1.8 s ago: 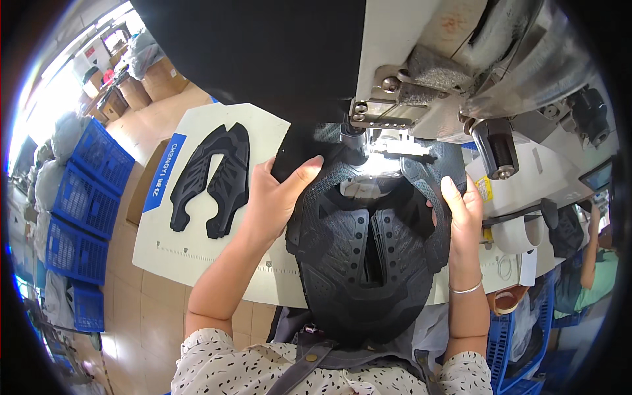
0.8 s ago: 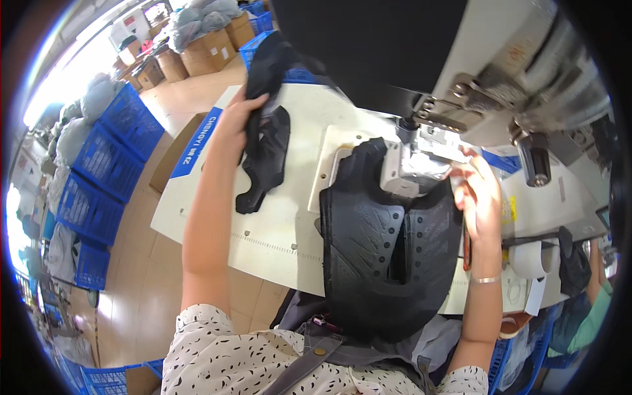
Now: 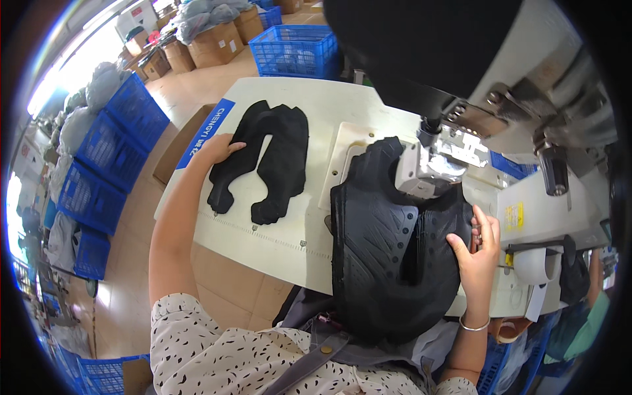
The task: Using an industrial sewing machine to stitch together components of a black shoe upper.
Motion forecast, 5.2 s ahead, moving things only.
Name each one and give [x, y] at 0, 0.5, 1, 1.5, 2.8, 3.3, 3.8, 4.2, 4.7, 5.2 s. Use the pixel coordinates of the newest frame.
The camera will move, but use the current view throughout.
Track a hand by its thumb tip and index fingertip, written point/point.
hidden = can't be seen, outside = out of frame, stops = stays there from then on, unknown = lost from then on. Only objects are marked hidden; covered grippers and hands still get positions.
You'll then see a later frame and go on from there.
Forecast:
black shoe upper: [262, 156] [284, 153] stops
black shoe upper: [400, 257] [400, 257] [413, 250] [413, 253] [430, 221] [437, 183] [439, 183] [430, 185] [416, 187] [420, 188]
left hand: [244, 144]/[231, 143] [368, 290]/[399, 250] [364, 272]/[371, 242] [386, 237]/[407, 229] [409, 222]/[417, 223] [411, 170]/[417, 173] [409, 146]/[414, 151] [405, 203]/[410, 199] [422, 199]/[424, 192] [423, 185]/[428, 181]
right hand: [449, 238]/[474, 208] [461, 230]/[479, 202] [457, 259]/[488, 228] [479, 256]/[485, 221] [480, 240]/[479, 222] [482, 200]/[478, 188] [468, 208]/[461, 200] [451, 226]/[442, 227] [414, 271]/[400, 279] [484, 192]/[481, 178]

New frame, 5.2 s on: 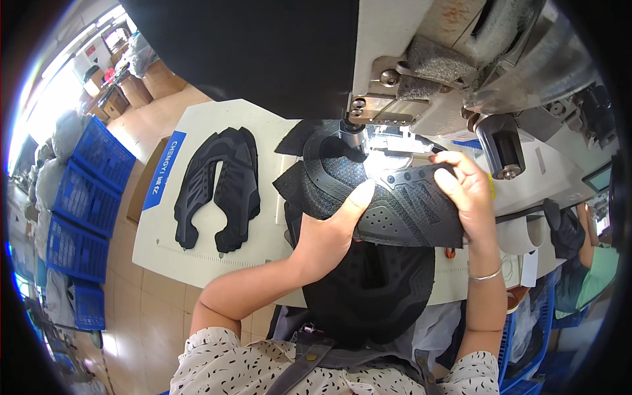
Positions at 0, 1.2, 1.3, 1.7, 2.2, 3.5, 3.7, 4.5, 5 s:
black shoe upper: [365, 188] [379, 188] [374, 194] [362, 203] [386, 190] [371, 162] [370, 164] [219, 186] [217, 185]
left hand: [364, 186]/[372, 179] [369, 203]/[375, 223] [371, 208]/[378, 229] [363, 223]/[365, 243] [356, 220]/[366, 227] [322, 149]/[321, 150] [312, 129]/[313, 137] [190, 171]/[182, 174] [292, 219]/[287, 179]
right hand: [440, 176]/[434, 162] [443, 186]/[440, 169] [435, 209]/[432, 186] [436, 162]/[437, 141] [467, 201]/[458, 185] [446, 172]/[439, 164] [447, 167]/[441, 159] [421, 216]/[432, 193] [425, 212]/[431, 193]

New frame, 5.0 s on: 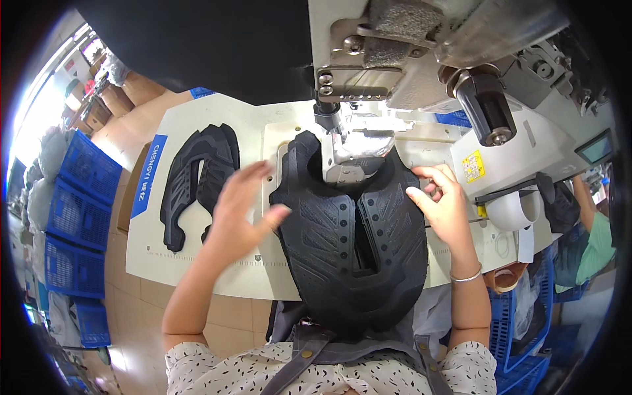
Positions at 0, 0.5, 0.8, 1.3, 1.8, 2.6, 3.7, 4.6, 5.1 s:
black shoe upper: [355, 247] [357, 246] [378, 239] [392, 241] [358, 212] [360, 202] [369, 164] [354, 169] [344, 171]
left hand: [277, 211]/[268, 171] [317, 227]/[295, 175] [297, 253]/[296, 249] [324, 239]/[356, 269] [315, 194]/[333, 181] [332, 191]/[341, 182] [331, 141]/[337, 137] [326, 195]/[335, 193] [347, 201]/[356, 166]
right hand: [413, 193]/[419, 173] [427, 212]/[427, 170] [442, 210]/[427, 189] [451, 192]/[428, 176] [440, 184]/[425, 161] [428, 204]/[422, 179] [419, 154]/[413, 143] [385, 209]/[371, 213] [445, 243]/[429, 230]

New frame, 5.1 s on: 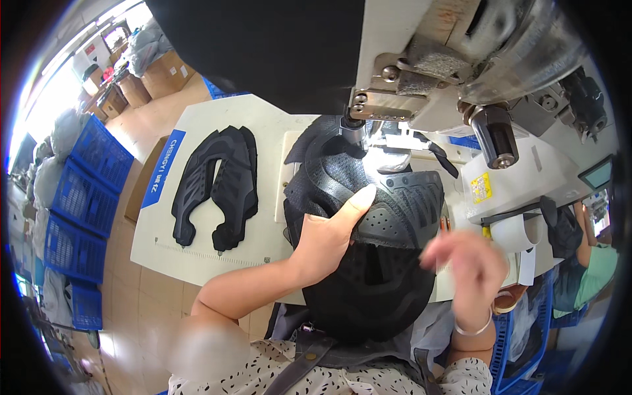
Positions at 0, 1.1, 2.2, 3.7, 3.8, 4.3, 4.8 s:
black shoe upper: [360, 183] [380, 180] [367, 195] [373, 167] [377, 162] [334, 170] [214, 187]
left hand: [361, 212]/[372, 180] [360, 175]/[367, 181] [354, 217]/[368, 222] [317, 172]/[318, 173] [318, 162]/[318, 163] [318, 113]/[320, 104] [191, 168]/[184, 174]
right hand: [450, 256]/[437, 243] [446, 166]/[440, 154] [454, 154]/[463, 136] [449, 173]/[439, 159] [447, 165]/[437, 151] [437, 142]/[429, 139] [419, 205]/[427, 183]

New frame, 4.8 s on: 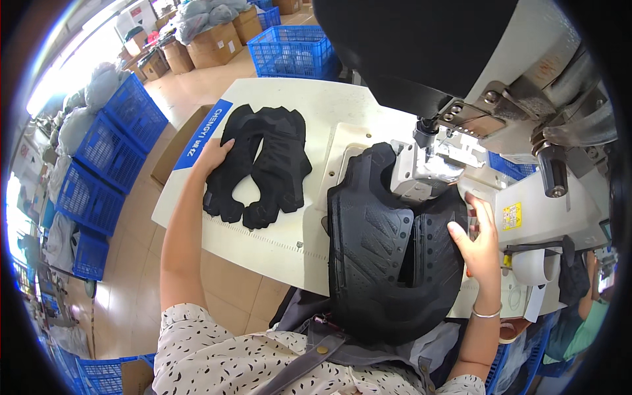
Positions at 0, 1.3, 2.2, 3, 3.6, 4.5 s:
black shoe upper: [397, 257] [419, 261] [423, 232] [427, 219] [438, 191] [426, 189]
left hand: [234, 140]/[225, 144] [352, 303]/[351, 315] [405, 209]/[425, 198] [404, 232]/[407, 243] [409, 171]/[417, 173] [404, 219]/[410, 217]
right hand: [457, 219]/[467, 200] [481, 236]/[469, 219] [484, 214]/[478, 191] [472, 250]/[471, 228] [476, 199]/[473, 183] [442, 230]/[428, 231]

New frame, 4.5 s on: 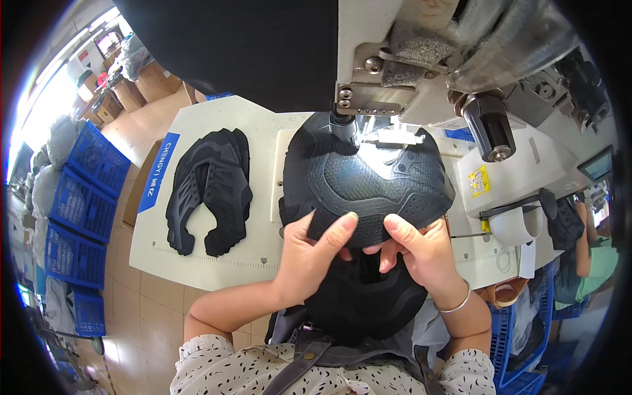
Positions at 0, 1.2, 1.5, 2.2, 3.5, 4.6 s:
black shoe upper: [367, 180] [365, 180] [368, 179] [367, 187] [368, 189] [263, 138]
left hand: [347, 217]/[356, 213] [355, 182]/[357, 176] [351, 174]/[350, 172] [346, 169]/[352, 180] [311, 204]/[315, 206] [257, 88]/[255, 81]
right hand: [391, 219]/[377, 222] [444, 161]/[437, 144] [443, 166]/[438, 149] [444, 188]/[439, 167] [447, 208]/[444, 183] [434, 137]/[421, 127]

